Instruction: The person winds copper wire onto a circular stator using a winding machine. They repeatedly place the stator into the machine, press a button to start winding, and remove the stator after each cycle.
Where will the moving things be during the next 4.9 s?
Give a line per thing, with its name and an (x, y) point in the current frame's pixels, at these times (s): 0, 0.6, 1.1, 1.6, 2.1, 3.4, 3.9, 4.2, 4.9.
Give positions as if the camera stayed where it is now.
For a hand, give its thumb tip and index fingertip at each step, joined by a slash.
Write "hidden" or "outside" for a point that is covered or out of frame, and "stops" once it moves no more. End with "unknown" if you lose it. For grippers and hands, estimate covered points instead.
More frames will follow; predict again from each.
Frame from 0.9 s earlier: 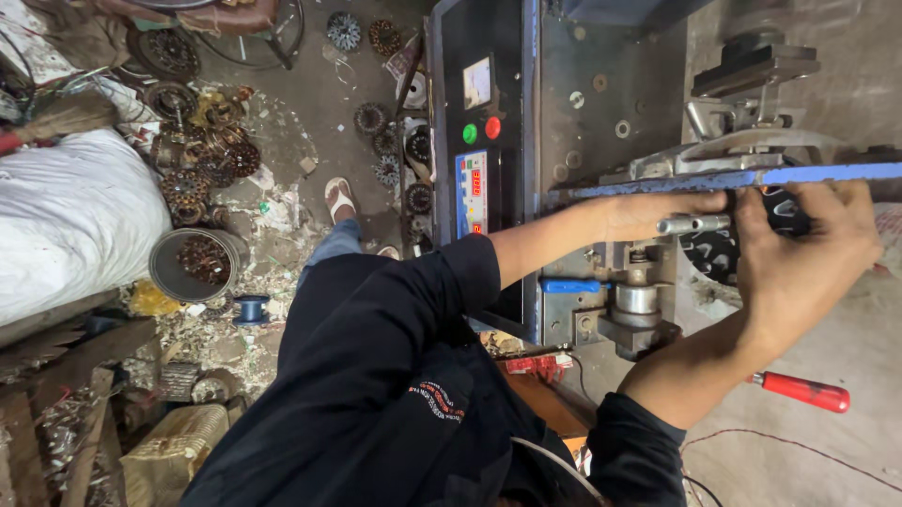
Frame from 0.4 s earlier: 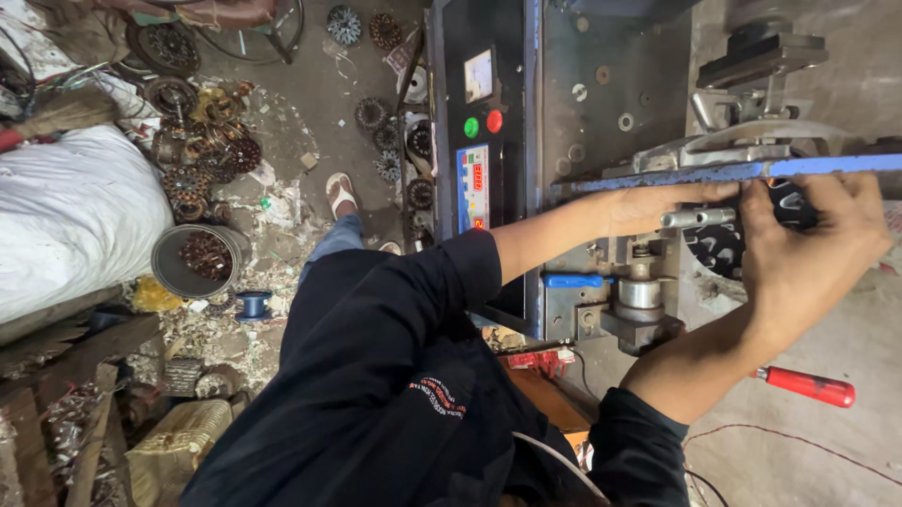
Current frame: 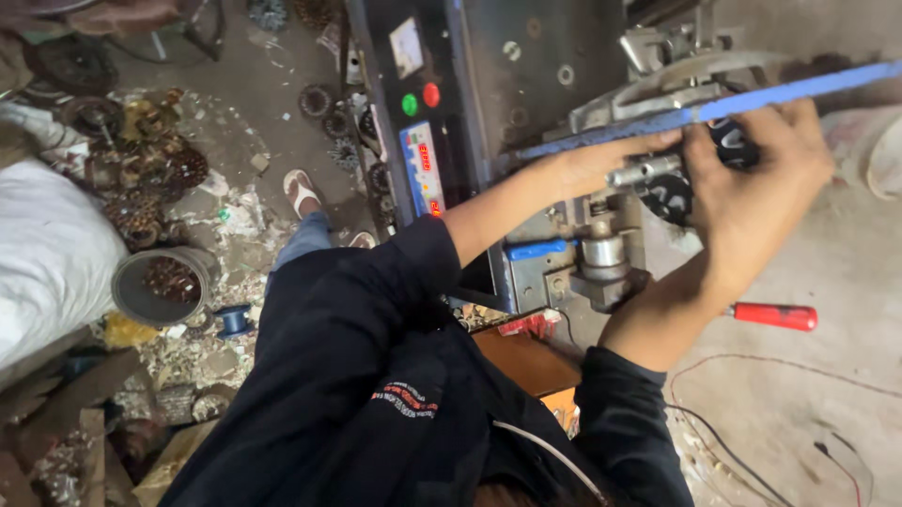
black slotted circular stator with metal shaft: (698, 172) (692, 158) (699, 158) (695, 167) (695, 174) (683, 162) (672, 162) (671, 167) (668, 177)
left hand: (666, 139)/(682, 120) (665, 129)/(683, 119) (670, 128)/(689, 115) (659, 134)/(674, 126) (659, 145)/(675, 134) outside outside (599, 197)/(594, 139) (639, 194)/(645, 130)
right hand: (701, 142)/(721, 105) (702, 141)/(724, 100) (702, 141)/(720, 98) (698, 136)/(723, 101) (696, 137)/(719, 98) (681, 121)/(706, 87) (678, 124)/(701, 90) (678, 127)/(704, 92) (672, 150)/(722, 121)

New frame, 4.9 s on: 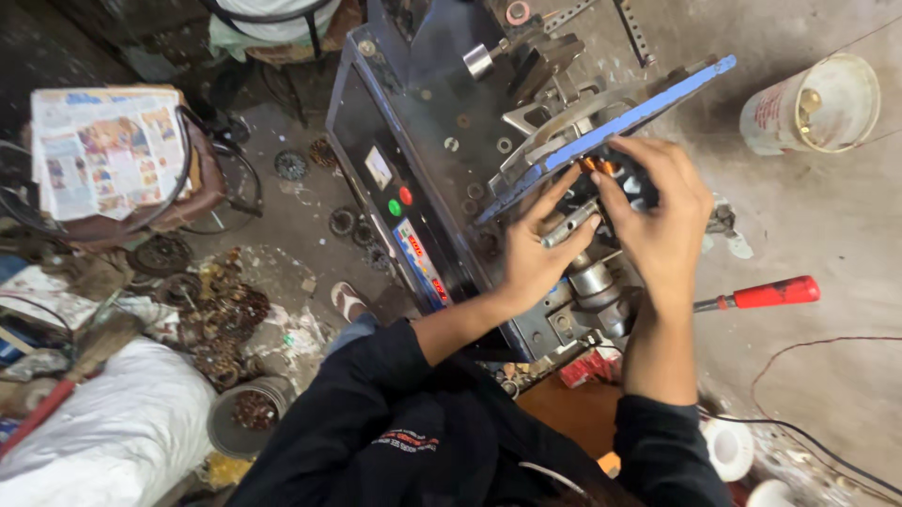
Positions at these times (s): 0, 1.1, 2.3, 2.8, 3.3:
black slotted circular stator with metal shaft: (609, 201) (615, 238) (649, 169) (645, 165) (662, 154)
left hand: (594, 223)/(576, 169) (591, 249)/(604, 177) (613, 140)/(634, 129) (616, 135)/(635, 123) (621, 132)/(644, 124)
right hand: (601, 179)/(625, 144) (619, 226)/(633, 216) (636, 136)/(642, 123) (628, 144)/(630, 132) (638, 125)/(645, 112)

